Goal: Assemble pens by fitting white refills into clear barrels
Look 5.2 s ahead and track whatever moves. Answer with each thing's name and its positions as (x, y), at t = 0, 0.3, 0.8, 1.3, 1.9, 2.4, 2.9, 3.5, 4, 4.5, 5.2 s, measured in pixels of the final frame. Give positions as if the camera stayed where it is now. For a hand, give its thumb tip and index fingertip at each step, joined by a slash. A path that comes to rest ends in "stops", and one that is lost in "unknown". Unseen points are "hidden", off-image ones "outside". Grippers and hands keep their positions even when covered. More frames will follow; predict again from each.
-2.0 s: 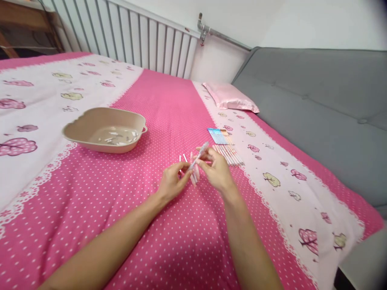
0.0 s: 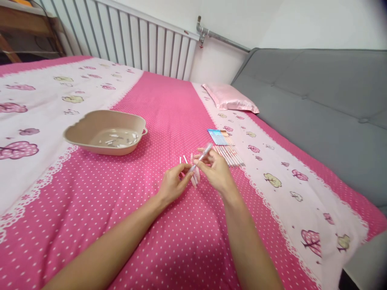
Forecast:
right hand: (196, 160)/(197, 150) (198, 158)/(199, 156) (200, 160)/(197, 154) (199, 160)/(197, 158) (196, 161)/(201, 150) (197, 160)/(198, 150) (195, 160)/(200, 150) (195, 160)/(198, 150) (195, 159)/(197, 144) (195, 161)/(197, 149) (196, 161)/(196, 149)

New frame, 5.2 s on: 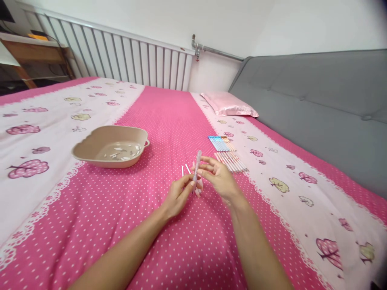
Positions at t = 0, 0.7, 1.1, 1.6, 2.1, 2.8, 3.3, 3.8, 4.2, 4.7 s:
assembled clear pen: (197, 168) (196, 168) (197, 169) (196, 168) (196, 168) (192, 168) (189, 164) (175, 160) (183, 156) (219, 160)
left hand: (195, 182)/(203, 182) (195, 182)/(203, 182) (196, 183)/(202, 184) (195, 181)/(202, 183) (196, 182)/(202, 184) (197, 184)/(195, 187) (195, 179)/(193, 179) (185, 170)/(183, 171) (188, 170)/(183, 166) (183, 168)/(180, 165)
right hand: (198, 170)/(197, 158) (197, 171)/(196, 158) (195, 171)/(198, 158) (196, 171)/(196, 159) (196, 169)/(195, 157) (189, 171)/(190, 162) (189, 172)/(192, 158) (186, 182)/(187, 176) (193, 174)/(193, 172) (225, 172)/(224, 171)

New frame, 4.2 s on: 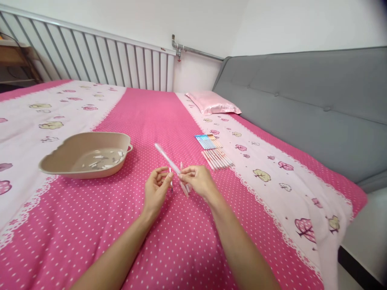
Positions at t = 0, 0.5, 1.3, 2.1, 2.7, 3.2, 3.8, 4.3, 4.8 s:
assembled clear pen: (168, 160) (206, 160) stops
left hand: (173, 174)/(169, 169) (168, 172)/(165, 169) (168, 172)/(168, 172) (168, 172)/(169, 173) (169, 172)/(170, 173) (169, 173)/(170, 173) (173, 180)/(175, 177) stops
right hand: (179, 176)/(180, 175) (212, 170)/(211, 169) (214, 170)/(212, 169) (209, 170)/(211, 172) (212, 170)/(213, 173) (212, 170)/(214, 173) (188, 174)/(183, 167) (182, 179)/(179, 175) (183, 178)/(181, 177)

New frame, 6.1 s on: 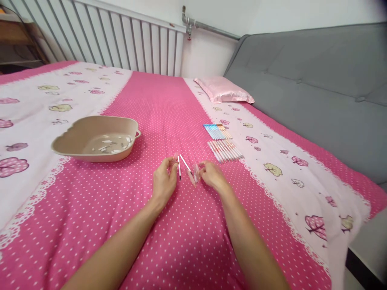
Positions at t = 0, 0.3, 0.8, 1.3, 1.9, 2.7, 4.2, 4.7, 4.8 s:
clear pen barrel: (173, 160) (174, 160) (174, 160) (174, 161) (175, 161) (176, 162) (166, 169) stops
clear pen grip section: (192, 178) (192, 178) (192, 178) (192, 178) (192, 178) (192, 178) (184, 164) stops
white pen refill: (186, 164) (186, 164) (184, 161) (194, 151) (198, 154) (203, 152) (207, 146) (204, 142) (204, 142)
left hand: (177, 164)/(177, 161) (176, 164)/(177, 161) (176, 164)/(177, 161) (176, 164)/(178, 162) (176, 165)/(178, 162) (175, 167)/(178, 162) (187, 168)/(188, 163) (188, 170)/(190, 165) (188, 170)/(190, 165)

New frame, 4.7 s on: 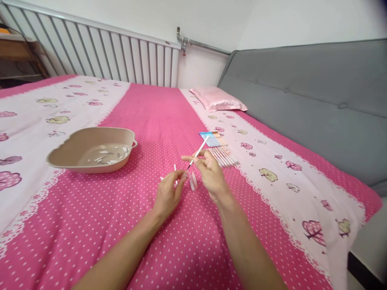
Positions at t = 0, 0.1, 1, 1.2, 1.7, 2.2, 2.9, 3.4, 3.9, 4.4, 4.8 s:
clear pen grip section: (183, 174) (183, 174) (181, 176) (179, 174) (163, 169) (166, 172) (168, 171) (164, 171) (167, 170) (179, 175) (182, 178)
white pen refill: (198, 152) (198, 152) (185, 168) (182, 168) (161, 162) (166, 165) (167, 164) (163, 164) (166, 163) (182, 167) (187, 169)
clear pen barrel: (194, 180) (194, 180) (194, 180) (194, 180) (194, 180) (194, 180) (190, 178) (190, 179) (188, 172) (198, 159) (200, 153)
left hand: (185, 179)/(186, 174) (185, 179)/(186, 174) (183, 178)/(185, 174) (181, 176)/(182, 173) (164, 168)/(165, 169) (169, 171)/(169, 173) (171, 170)/(172, 173) (166, 169)/(167, 171) (169, 170)/(170, 171) (180, 176)/(181, 174) (184, 178)/(184, 176)
right hand: (194, 157)/(194, 157) (193, 158)/(194, 158) (191, 169)/(188, 150) (198, 166)/(194, 148) (191, 179)/(192, 172) (194, 177)/(190, 170) (194, 181)/(196, 179) (197, 180)/(190, 176) (193, 183)/(185, 183) (199, 159)/(198, 155) (200, 155)/(198, 150)

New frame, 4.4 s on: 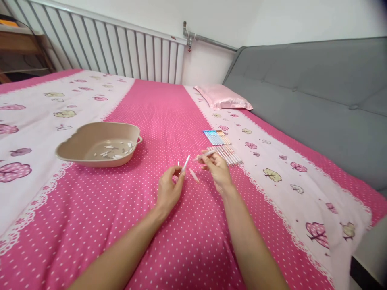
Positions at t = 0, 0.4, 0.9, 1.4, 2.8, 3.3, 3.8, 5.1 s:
clear pen barrel: (206, 155) (210, 149) (208, 147) (201, 152) (198, 156) (200, 154) (208, 151) (203, 150)
right hand: (203, 156)/(202, 152) (205, 152)/(203, 147) (205, 152)/(203, 147) (197, 158)/(194, 153) (191, 166)/(190, 157) (189, 167)/(192, 154) (191, 164)/(189, 154) (188, 164)/(189, 153)

